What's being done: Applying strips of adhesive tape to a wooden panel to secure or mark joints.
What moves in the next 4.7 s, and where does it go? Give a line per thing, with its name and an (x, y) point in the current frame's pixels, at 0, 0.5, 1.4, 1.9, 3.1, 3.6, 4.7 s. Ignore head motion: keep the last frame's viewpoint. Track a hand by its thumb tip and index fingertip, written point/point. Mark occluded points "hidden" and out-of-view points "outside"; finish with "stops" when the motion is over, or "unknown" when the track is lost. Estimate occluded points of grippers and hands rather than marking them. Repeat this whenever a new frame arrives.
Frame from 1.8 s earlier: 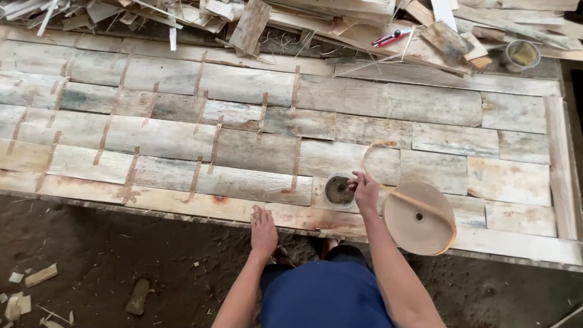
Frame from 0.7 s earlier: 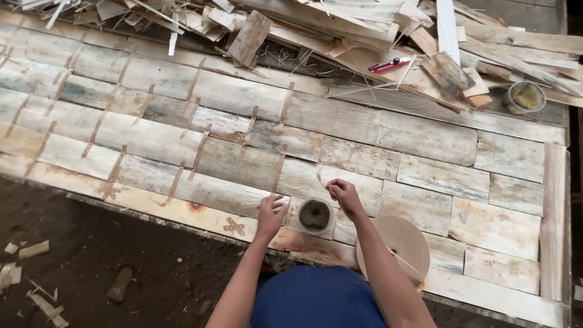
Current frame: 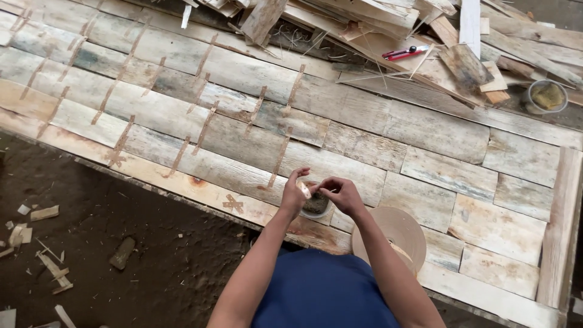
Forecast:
left hand: (317, 187)/(307, 168) (318, 184)/(301, 169) (313, 183)/(298, 166) (320, 186)/(308, 169) (323, 208)/(320, 182) (305, 204)/(299, 179) (317, 218)/(316, 192)
right hand: (318, 191)/(318, 186) (324, 191)/(322, 189) (323, 189)/(328, 179) (322, 190)/(321, 182) (312, 192)/(309, 182) (320, 184)/(322, 182) (321, 203)/(321, 209)

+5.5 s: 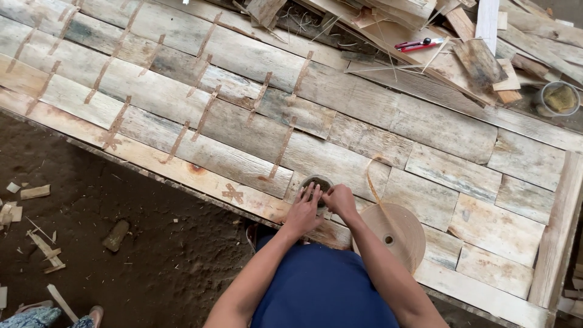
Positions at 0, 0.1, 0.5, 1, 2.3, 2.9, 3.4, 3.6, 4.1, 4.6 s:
short brown tape strip: (320, 192) (321, 193) (331, 194) (290, 178) (236, 183) (240, 184) (239, 183) stops
left hand: (322, 217)/(320, 187) (321, 216)/(320, 188) (321, 215)/(321, 186) (285, 213)/(288, 199) (230, 197)/(222, 191) stops
right hand: (325, 196)/(324, 201) (329, 198)/(327, 201) (340, 196)/(341, 199) (305, 172)/(306, 179) (238, 174)/(245, 170) (244, 172)/(251, 169) (243, 171)/(250, 169) (242, 170)/(250, 164) (243, 173)/(245, 173) (250, 186)/(237, 168)

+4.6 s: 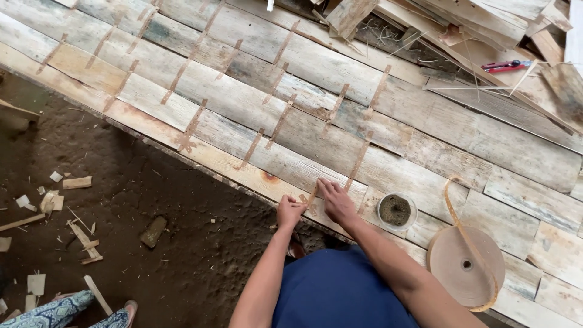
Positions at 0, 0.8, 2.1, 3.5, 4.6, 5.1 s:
left hand: (306, 208)/(296, 203) (299, 208)/(298, 205) (292, 216)/(302, 201) stops
right hand: (329, 198)/(317, 180) (327, 206)/(314, 188) (318, 213)/(310, 200) (320, 215)/(308, 195) (321, 200)/(310, 179) (323, 202)/(312, 181)

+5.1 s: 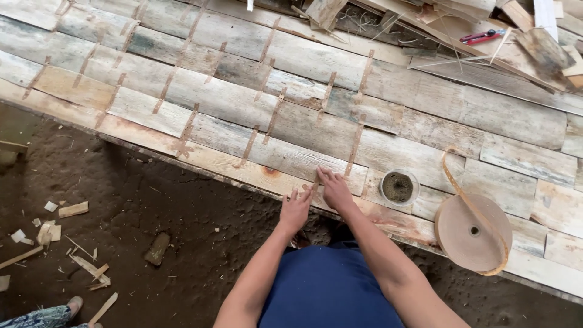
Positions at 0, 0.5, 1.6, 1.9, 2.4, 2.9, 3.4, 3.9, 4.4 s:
roll of brown paper tape: (474, 231) (474, 231) (474, 231) (474, 231) (474, 231) (475, 232) (492, 229) (500, 230) (497, 230)
left hand: (303, 206)/(311, 192) (304, 205)/(310, 196) (314, 203)/(309, 208) (347, 195)/(332, 212) (384, 196)/(371, 211) (391, 189)/(386, 197) (425, 180)/(411, 176) (437, 181)/(423, 162) (437, 184)/(424, 165)
right hand: (329, 188)/(316, 169) (333, 200)/(316, 187) (349, 197)/(345, 194) (390, 194)/(393, 197) (453, 191)/(457, 183) (450, 185)/(451, 180) (449, 174)/(443, 174) (442, 187)/(440, 181) (440, 186)/(441, 175)

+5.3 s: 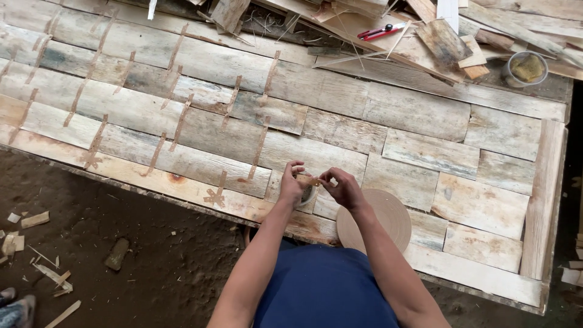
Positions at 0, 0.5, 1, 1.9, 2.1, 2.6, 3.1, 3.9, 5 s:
long brown tape strip: hidden (299, 180) (305, 176) (290, 173) (285, 175) (293, 185) (296, 178) (300, 178) (304, 187)
left hand: (317, 177)/(302, 163) (311, 184)/(301, 170) (319, 189)/(308, 175) (267, 185)/(256, 164) (261, 178)/(247, 161) (284, 182)/(287, 178) (303, 205)/(309, 196) (298, 205)/(298, 182) (297, 206)/(295, 181)
right hand: (319, 182)/(326, 182) (356, 162)/(367, 151) (301, 189)/(301, 168) (313, 163)/(314, 162) (309, 172)/(311, 170) (299, 185)/(301, 183) (304, 182)/(302, 179) (302, 189)/(306, 193) (312, 189)/(313, 191)

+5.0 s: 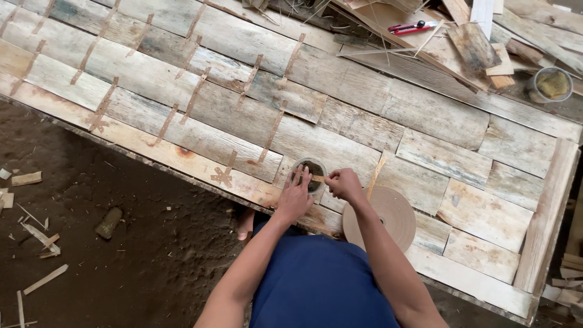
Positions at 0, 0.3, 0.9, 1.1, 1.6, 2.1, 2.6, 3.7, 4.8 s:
plastic cup with dark sponge: (310, 175) (310, 175) (323, 160) (334, 150) stops
long brown tape strip: (318, 179) (327, 174) (385, 171) (392, 166) (350, 155) (340, 171) (337, 175) (283, 170) (279, 171)
left hand: (309, 197)/(310, 171) (307, 196)/(312, 173) (322, 175)/(321, 176) (328, 165)/(330, 165) (325, 145)/(325, 147) (319, 158)/(316, 150) (322, 167)/(315, 155) (267, 188)/(250, 181) (270, 194)/(256, 190)
right hand: (326, 182)/(326, 184) (344, 171)/(342, 172) (391, 147)/(386, 151) (402, 148)/(396, 154) (380, 148)/(376, 160) (364, 158)/(363, 170) (359, 161)/(359, 174) (296, 152)/(301, 151) (287, 150)/(292, 148)

